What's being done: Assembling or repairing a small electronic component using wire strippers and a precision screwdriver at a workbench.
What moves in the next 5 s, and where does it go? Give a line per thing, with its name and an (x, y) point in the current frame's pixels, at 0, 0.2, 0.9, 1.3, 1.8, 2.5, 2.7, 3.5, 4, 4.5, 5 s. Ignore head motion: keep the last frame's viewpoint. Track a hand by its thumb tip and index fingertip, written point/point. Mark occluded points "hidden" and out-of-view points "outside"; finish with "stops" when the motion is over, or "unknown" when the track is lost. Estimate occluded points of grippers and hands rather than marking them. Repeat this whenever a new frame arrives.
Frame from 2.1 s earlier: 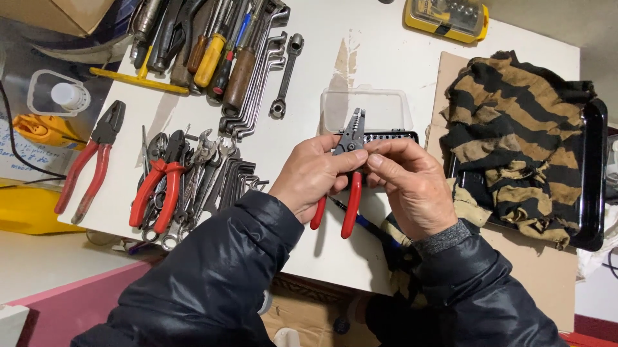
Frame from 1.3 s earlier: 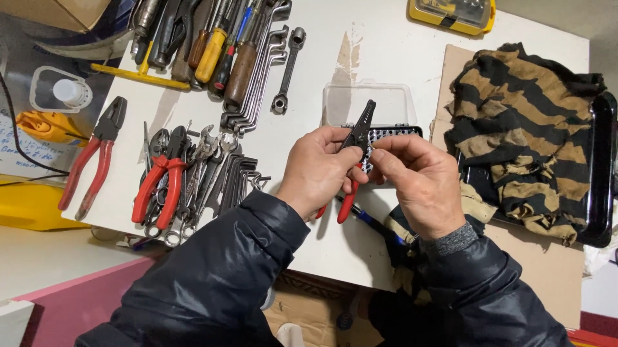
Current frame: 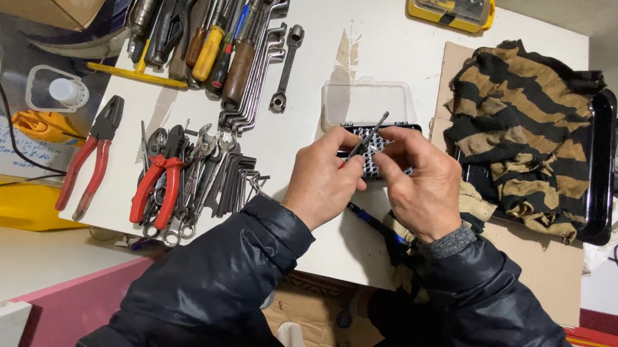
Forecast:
red-handled wire stripper: (353, 151) (345, 142) (345, 141) (347, 143) stops
small silver screwdriver bit: (389, 145) (393, 144) (378, 152) hidden hidden hidden hidden hidden hidden hidden hidden
left hand: (358, 157)/(359, 141) (346, 147)/(346, 134) (346, 148)/(346, 134) (347, 147)/(347, 135) (349, 148)/(348, 136) (349, 149)/(350, 136) (350, 153)/(350, 138) stops
right hand: (379, 152)/(382, 132) (402, 146)/(393, 138) (382, 146)/(386, 142) (372, 152)/(375, 146) (372, 152)/(369, 149) (387, 157)/(374, 156) (388, 158)/(371, 157) (397, 177)/(378, 169) (383, 197)/(368, 174) (384, 173)/(375, 147) (375, 157)/(371, 134)

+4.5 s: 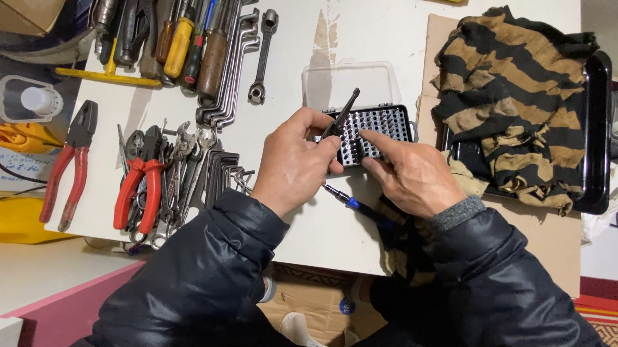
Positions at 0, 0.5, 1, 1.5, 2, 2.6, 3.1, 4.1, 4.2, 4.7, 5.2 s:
red-handled wire stripper: (332, 131) (332, 131) (332, 131) (331, 131) (332, 131) (331, 131) (332, 131) (318, 130) (316, 134) (311, 132) (317, 127)
small silver screwdriver bit: hidden hidden hidden hidden hidden hidden hidden (347, 115) (344, 116) (340, 113) (351, 99)
left hand: (333, 140)/(333, 127) (333, 141)/(333, 128) (333, 144)/(333, 130) (332, 143)/(332, 130) (332, 143)/(332, 130) (332, 143)/(332, 129) (332, 143)/(332, 129) (323, 127)/(320, 115) (330, 125)/(324, 115) (330, 119)/(326, 114) (332, 119)/(329, 110)
right hand: (371, 157)/(360, 131) (360, 142)/(355, 119) (360, 141)/(355, 123) (383, 120)/(379, 112) (371, 117)/(367, 110) (359, 114)/(353, 122) (359, 111)/(360, 117) (364, 108)/(359, 110) (360, 109)/(353, 114) (351, 110)/(345, 110) (349, 98)/(347, 89)

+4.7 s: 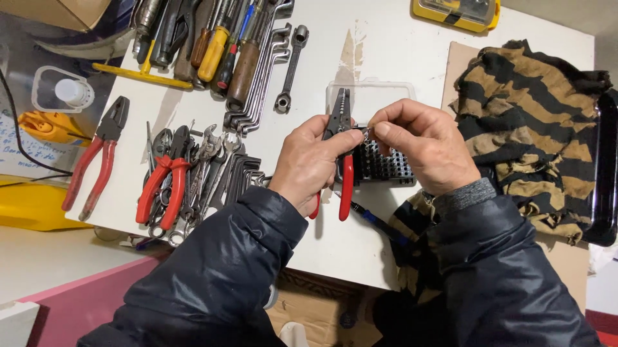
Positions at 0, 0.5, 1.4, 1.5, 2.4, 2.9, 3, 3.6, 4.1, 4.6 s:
red-handled wire stripper: (338, 145) (343, 140) (349, 134) (351, 135) (348, 139) (343, 141) (344, 140) (348, 135) (356, 134) (341, 130)
small silver screwdriver bit: (367, 128) (379, 116) (367, 135) (367, 135) (367, 140) (363, 132) (363, 132) (365, 130) (386, 119) (408, 107)
left hand: (359, 133)/(353, 128) (360, 133)/(355, 125) (350, 141)/(352, 127) (351, 143)/(353, 128) (353, 141)/(356, 122) (347, 141)/(350, 125) (349, 142)/(351, 125) (353, 141)/(354, 123) (351, 129)/(362, 122) (334, 122)/(343, 116)
right hand: (378, 126)/(371, 126) (378, 115)/(376, 106) (370, 135)/(370, 129) (370, 134)/(369, 129) (371, 138)/(379, 121) (371, 135)/(370, 124) (372, 135)/(379, 117) (373, 132)/(377, 117) (376, 131)/(373, 129) (415, 113)/(408, 99)

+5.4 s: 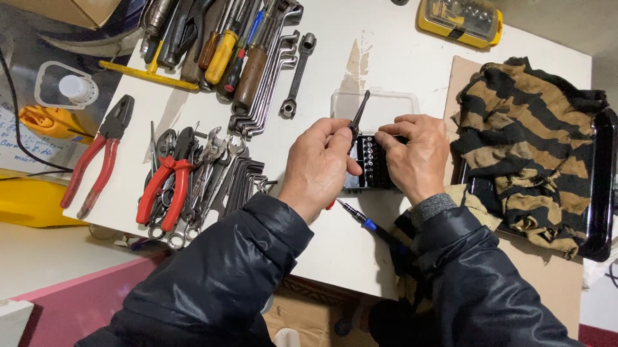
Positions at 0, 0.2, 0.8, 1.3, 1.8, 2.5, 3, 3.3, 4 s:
red-handled wire stripper: (351, 137) (350, 137) (354, 153) (355, 154) (357, 156) (389, 178) (386, 171) (376, 175) (393, 186)
small black and tan striped rag: (409, 238) (409, 238) (409, 238) (409, 238) (409, 238) (409, 238) (409, 238) (409, 238) (519, 264)
left hand: (343, 132)/(351, 127) (342, 129)/(350, 125) (338, 135)/(356, 132) (340, 136)/(357, 135) (351, 135)/(362, 135) (388, 150)/(387, 134) (392, 155)/(409, 146) (371, 146)/(400, 154) (397, 160)/(402, 171)
right hand: (380, 133)/(383, 128) (379, 133)/(382, 128) (374, 138)/(375, 133) (378, 140)/(378, 138) (435, 140)/(437, 130) (385, 203)/(379, 215) (383, 218)/(386, 207) (426, 212)/(449, 194) (484, 197)/(482, 177)

